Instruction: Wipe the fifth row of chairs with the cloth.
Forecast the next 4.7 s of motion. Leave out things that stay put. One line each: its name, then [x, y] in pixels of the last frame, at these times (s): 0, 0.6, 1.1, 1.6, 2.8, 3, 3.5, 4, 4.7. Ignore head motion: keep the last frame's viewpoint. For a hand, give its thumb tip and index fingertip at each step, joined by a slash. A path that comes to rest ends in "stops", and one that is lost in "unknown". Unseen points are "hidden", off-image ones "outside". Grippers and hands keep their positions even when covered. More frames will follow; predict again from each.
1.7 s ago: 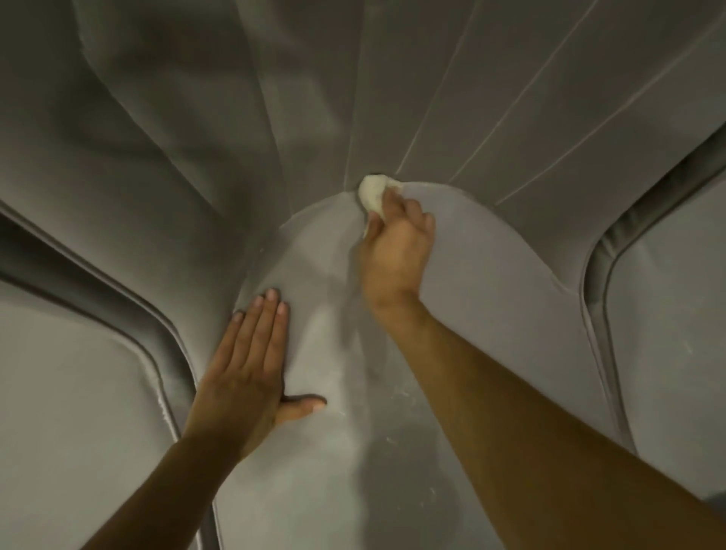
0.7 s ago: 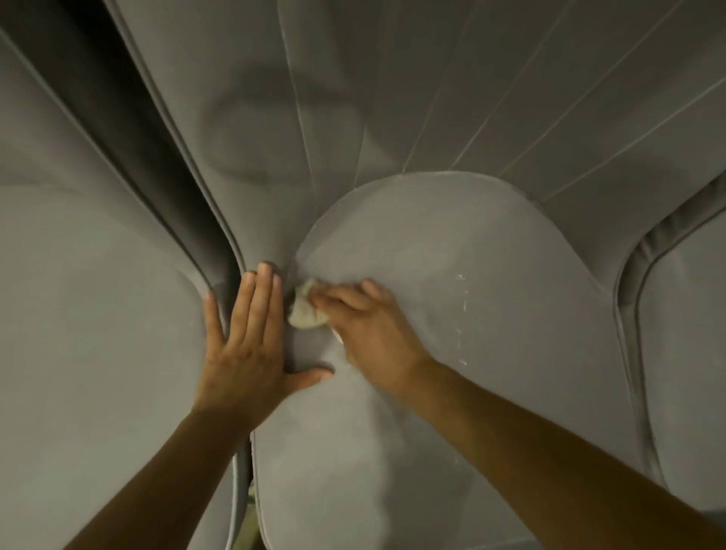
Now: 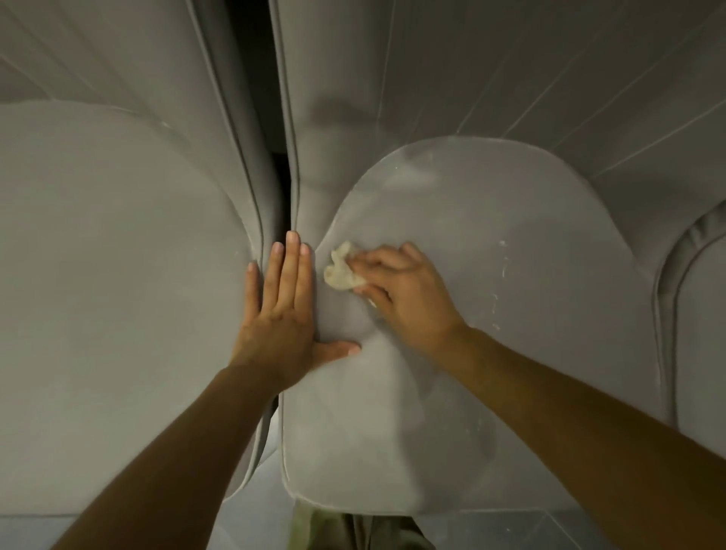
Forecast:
crumpled white cloth: [344, 269] [487, 240] [564, 273] [609, 297] [565, 391] [572, 388] [472, 373] [421, 352] [366, 363]
left hand: [366, 345]/[301, 245] [410, 383]/[344, 261] [466, 417]/[409, 289] [521, 430]/[470, 295] [493, 469]/[468, 328] [473, 477]/[446, 337] [459, 473]/[427, 334] [413, 465]/[368, 332] [386, 460]/[311, 337]
right hand: [359, 285]/[352, 265] [503, 261]/[496, 236] [578, 292]/[577, 267] [619, 321]/[620, 293] [568, 421]/[576, 390] [579, 412]/[594, 382] [475, 401]/[487, 371] [422, 380]/[428, 351] [387, 382]/[373, 360]

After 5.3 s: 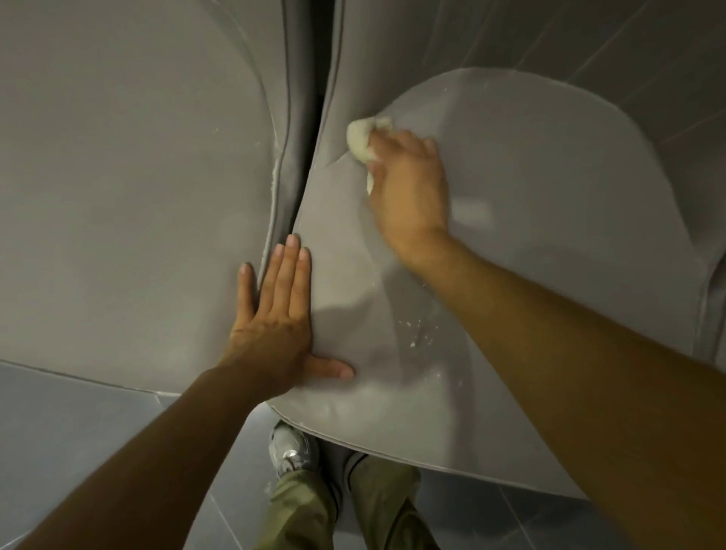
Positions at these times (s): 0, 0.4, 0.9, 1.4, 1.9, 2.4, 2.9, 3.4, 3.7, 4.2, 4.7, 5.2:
crumpled white cloth: [365, 139] [410, 179] [321, 240] [303, 245] [409, 236] [458, 315] [486, 373] [397, 375] [263, 379] [247, 402] [245, 431] [282, 401]
left hand: [365, 370]/[300, 243] [369, 383]/[300, 254] [368, 392]/[293, 267] [313, 414]/[247, 297] [362, 434]/[311, 293] [340, 451]/[320, 310] [313, 443]/[282, 319] [280, 440]/[242, 311] [262, 445]/[226, 308] [240, 447]/[206, 305] [232, 461]/[204, 312] [254, 465]/[220, 321]
right hand: [382, 160]/[367, 125] [428, 202]/[418, 171] [349, 255]/[326, 234] [323, 256]/[298, 227] [424, 265]/[419, 230] [467, 340]/[476, 304] [490, 397]/[512, 366] [395, 407]/[415, 374] [258, 410]/[280, 374] [259, 426]/[268, 391] [259, 440]/[258, 415] [302, 421]/[308, 392]

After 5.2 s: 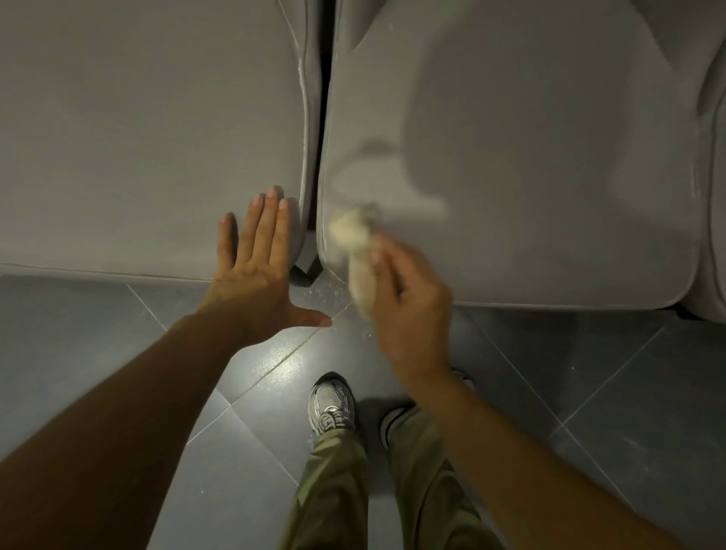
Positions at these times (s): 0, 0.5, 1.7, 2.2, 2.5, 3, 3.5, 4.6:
crumpled white cloth: [356, 242] [387, 229] [478, 139] outside outside [379, 70] [437, 210] [511, 169]
left hand: [337, 319]/[280, 202] [388, 290]/[336, 172] [438, 218]/[380, 155] [402, 152]/[340, 69] [394, 160]/[334, 98] [398, 153]/[328, 80] [439, 236]/[354, 140] [408, 280]/[348, 176]
right hand: [378, 251]/[376, 233] [398, 249]/[402, 224] [491, 160]/[492, 136] outside outside [400, 87]/[385, 72] [458, 226]/[441, 204] [507, 168]/[527, 137]

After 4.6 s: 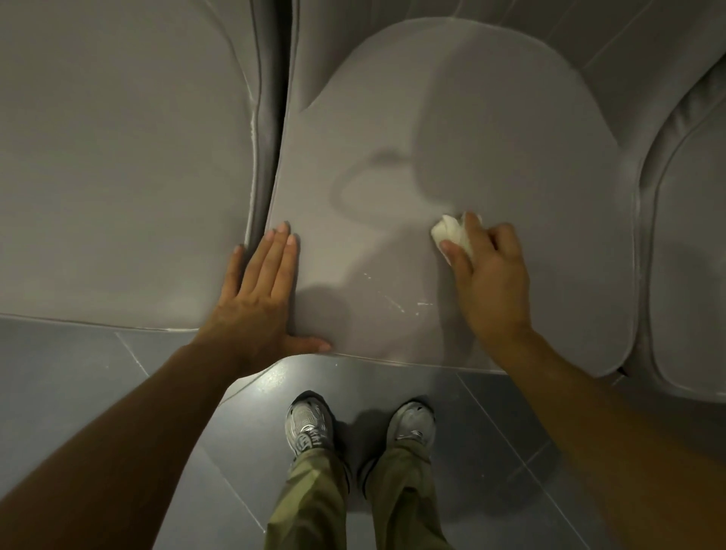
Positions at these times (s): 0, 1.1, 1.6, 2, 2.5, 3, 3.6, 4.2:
crumpled white cloth: [453, 235] [334, 248] [385, 223] outside outside outside outside outside
left hand: [338, 344]/[290, 233] [278, 369]/[235, 261] [310, 313]/[261, 177] [377, 70]/outside outside outside [376, 13]/outside outside
right hand: [447, 235]/[470, 204] [326, 259]/[350, 220] [374, 237]/[403, 182] outside outside outside [355, 8]/outside outside

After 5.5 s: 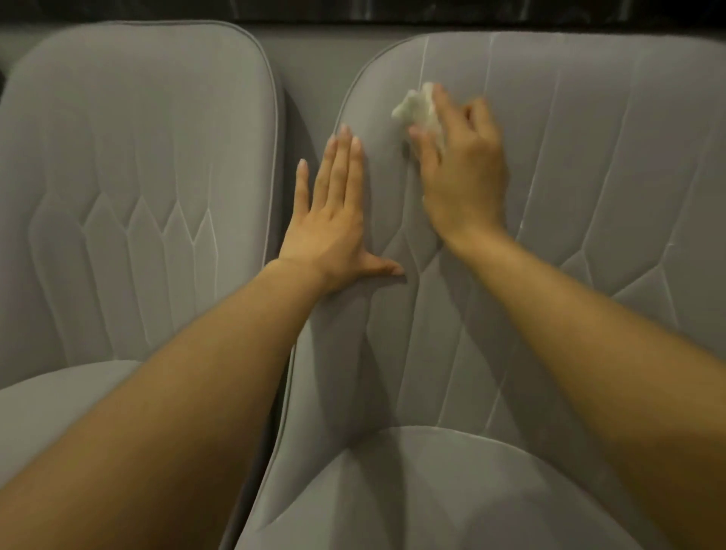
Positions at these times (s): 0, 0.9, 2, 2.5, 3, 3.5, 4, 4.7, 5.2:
crumpled white cloth: [419, 111] [396, 162] [451, 194] [450, 217] [456, 222] [449, 264] [420, 343] [473, 281] [501, 266]
left hand: [410, 271]/[351, 135] [412, 261]/[362, 134] [409, 267]/[359, 144] [406, 279]/[359, 163] [398, 301]/[352, 189] [388, 325]/[340, 223] [385, 339]/[338, 240] [390, 371]/[351, 266] [432, 323]/[401, 202]
right hand: [417, 123]/[438, 84] [402, 167]/[404, 137] [447, 208]/[470, 173] [451, 228]/[470, 204] [450, 229]/[470, 203] [444, 258]/[464, 241] [412, 340]/[429, 316] [470, 276]/[487, 258] [504, 272]/[527, 233]

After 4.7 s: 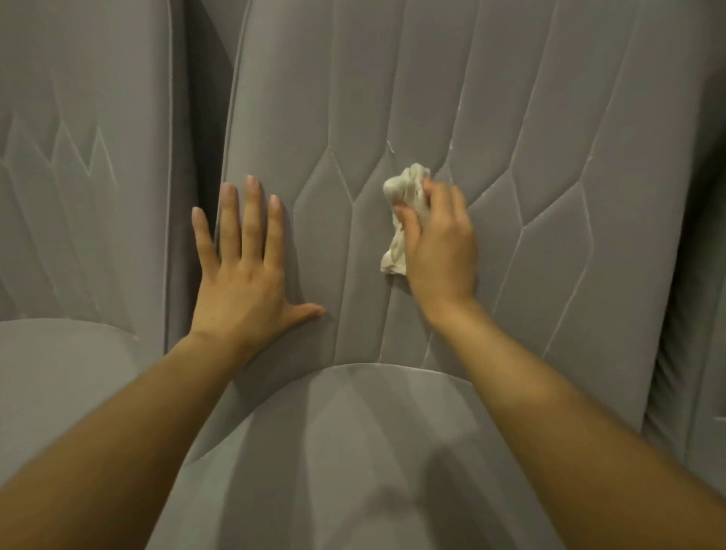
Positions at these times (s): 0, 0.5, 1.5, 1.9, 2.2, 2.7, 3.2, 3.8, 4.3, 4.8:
crumpled white cloth: [406, 208] [430, 187] [424, 178] outside [463, 34] [472, 92] [532, 17] [501, 84] [514, 121] [450, 254]
left hand: [324, 307]/[272, 190] [364, 253]/[321, 113] [404, 217]/[373, 61] [431, 185]/[382, 29] [427, 186]/[387, 40] [426, 186]/[391, 43] [430, 183]/[390, 37] [429, 186]/[389, 55] [406, 264]/[383, 149] [406, 291]/[373, 174]
right hand: [402, 202]/[420, 183] [433, 192]/[455, 150] [427, 195]/[443, 161] outside [462, 28]/[474, 0] [478, 100]/[497, 60] [534, 31]/[553, 0] [500, 100]/[532, 64] [507, 142]/[536, 107] [447, 267]/[467, 236]

